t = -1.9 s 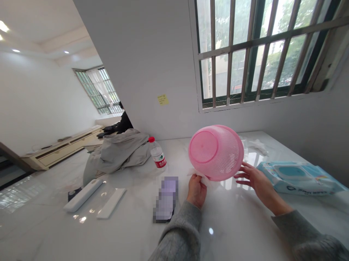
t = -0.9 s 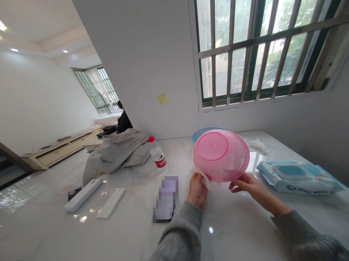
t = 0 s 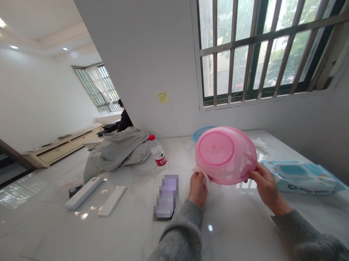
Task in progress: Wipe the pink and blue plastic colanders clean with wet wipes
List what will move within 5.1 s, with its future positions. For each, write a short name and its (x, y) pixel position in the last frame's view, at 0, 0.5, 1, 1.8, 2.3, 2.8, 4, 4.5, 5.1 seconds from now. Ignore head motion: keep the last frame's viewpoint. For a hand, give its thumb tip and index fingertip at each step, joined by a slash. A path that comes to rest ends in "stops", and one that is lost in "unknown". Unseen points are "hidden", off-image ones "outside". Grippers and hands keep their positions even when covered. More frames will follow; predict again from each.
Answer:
pink plastic colander: (226, 155) (222, 153) (224, 156) (224, 155) (212, 151) (220, 155) (218, 153) (226, 160) (221, 156)
right hand: (247, 169)/(244, 165) (235, 173)/(232, 170) (250, 163)/(242, 160) (246, 164)/(241, 163) (236, 169)/(232, 164) (246, 163)/(241, 162) (244, 164)/(240, 159) (255, 158)/(248, 155) (245, 164)/(242, 157)

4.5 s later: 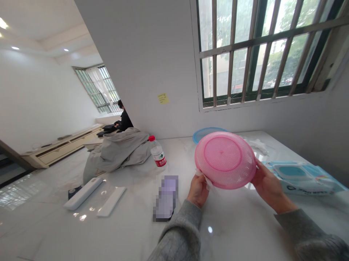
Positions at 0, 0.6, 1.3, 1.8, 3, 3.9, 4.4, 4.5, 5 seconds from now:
white wet wipe: (205, 179) (206, 180) (204, 178) (206, 181) (206, 180) (209, 176) (200, 175) stops
left hand: (210, 176)/(208, 170) (209, 176)/(206, 170) (208, 175)/(203, 171) (207, 174)/(205, 172) (208, 176)/(204, 173) (206, 169)/(204, 168) (204, 169)/(203, 170) stops
right hand: (254, 159)/(247, 156) (244, 165)/(242, 158) (241, 166)/(238, 160) (249, 161)/(246, 155) (248, 160)/(243, 161) (244, 164)/(243, 158) (243, 165)/(241, 158) (243, 165)/(241, 158) (241, 166)/(240, 161)

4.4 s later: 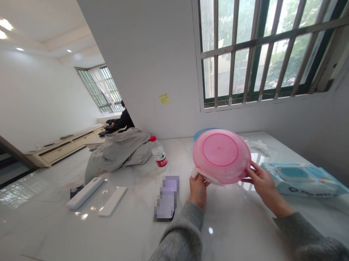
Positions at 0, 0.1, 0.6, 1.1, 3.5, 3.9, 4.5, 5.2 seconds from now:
pink plastic colander: (222, 157) (222, 156) (221, 157) (222, 157) (226, 159) (226, 163) (223, 159) (229, 166)
right hand: (244, 166)/(242, 159) (244, 166)/(242, 159) (242, 167)/(241, 162) (247, 164)/(242, 158) (229, 191)/(223, 186) (256, 166)/(247, 165) (248, 174)/(242, 167) (255, 166)/(248, 162)

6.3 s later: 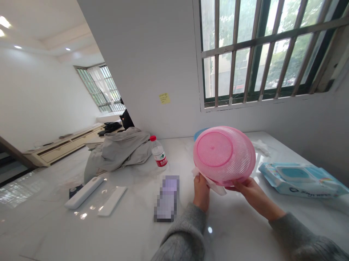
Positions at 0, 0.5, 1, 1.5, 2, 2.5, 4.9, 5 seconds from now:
pink plastic colander: (224, 156) (228, 167) (223, 156) (235, 170) (236, 168) (234, 173) (239, 166) (237, 163)
white wet wipe: (210, 183) (195, 172) (206, 180) (202, 177) (208, 182) (200, 174) (214, 186) (214, 187)
left hand: (206, 170)/(208, 171) (200, 168)/(205, 171) (206, 171)/(208, 172) (205, 168)/(210, 170) (207, 168)/(215, 169) (206, 168)/(209, 172) (227, 193)/(227, 179) (227, 194)/(225, 179)
right hand: (231, 181)/(226, 179) (258, 162)/(254, 159) (244, 173)/(238, 168) (266, 159)/(252, 159) (263, 161)/(259, 158) (260, 161)/(254, 160) unknown

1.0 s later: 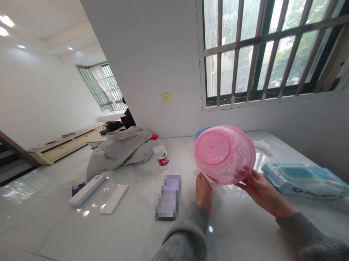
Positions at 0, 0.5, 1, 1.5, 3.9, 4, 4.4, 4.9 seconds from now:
pink plastic colander: (225, 155) (238, 169) (238, 168) (237, 172) (241, 165) (239, 162) (244, 164) (238, 162)
white wet wipe: (208, 179) (204, 176) (210, 181) (202, 173) (216, 185) (216, 186) (212, 183) (216, 187)
left hand: (208, 170)/(210, 171) (207, 167)/(212, 169) (209, 167)/(216, 168) (207, 167)/(210, 171) (229, 192)/(229, 178) (229, 193)/(227, 179) (222, 190)/(220, 175) (224, 193)/(223, 179)
right hand: (247, 172)/(241, 167) (269, 159)/(255, 159) (266, 160)/(262, 158) (263, 160)/(256, 159) unknown

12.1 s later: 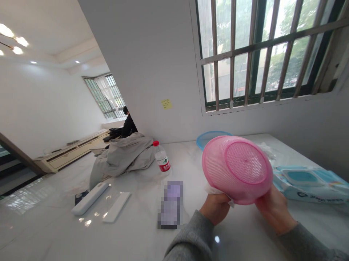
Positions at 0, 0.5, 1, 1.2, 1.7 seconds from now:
white wet wipe: (220, 194) (210, 187) (220, 194) (210, 188) (219, 194)
left hand: (236, 201)/(235, 184) (217, 191)/(217, 177) (234, 203)/(235, 187) (219, 195)/(220, 181) (229, 203)/(230, 181)
right hand: (259, 173)/(264, 173) (267, 169)/(265, 164) (260, 174)/(258, 167) (265, 171)/(259, 163) (265, 173)/(264, 166)

